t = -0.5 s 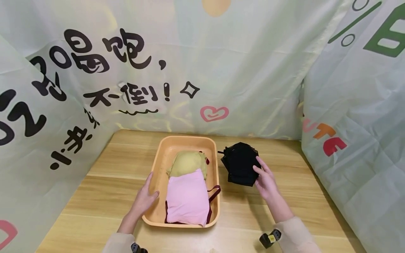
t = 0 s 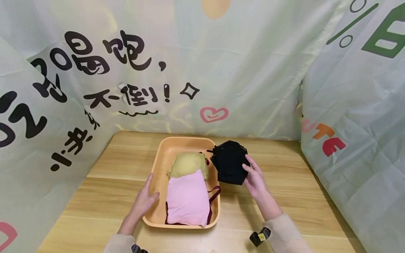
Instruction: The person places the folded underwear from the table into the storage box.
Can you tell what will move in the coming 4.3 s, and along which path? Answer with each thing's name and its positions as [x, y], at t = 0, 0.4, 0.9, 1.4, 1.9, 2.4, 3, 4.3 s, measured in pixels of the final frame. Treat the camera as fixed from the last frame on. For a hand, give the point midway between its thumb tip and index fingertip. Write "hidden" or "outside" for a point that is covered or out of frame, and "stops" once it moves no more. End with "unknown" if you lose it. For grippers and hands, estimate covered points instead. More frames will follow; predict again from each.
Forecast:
folded black underwear: [230, 162] [219, 159] [209, 159] [202, 160] [198, 162] [195, 163] [189, 165] [190, 165]
right hand: [247, 159] [238, 156] [227, 155] [218, 156] [214, 158] [209, 160] [203, 165] [208, 176]

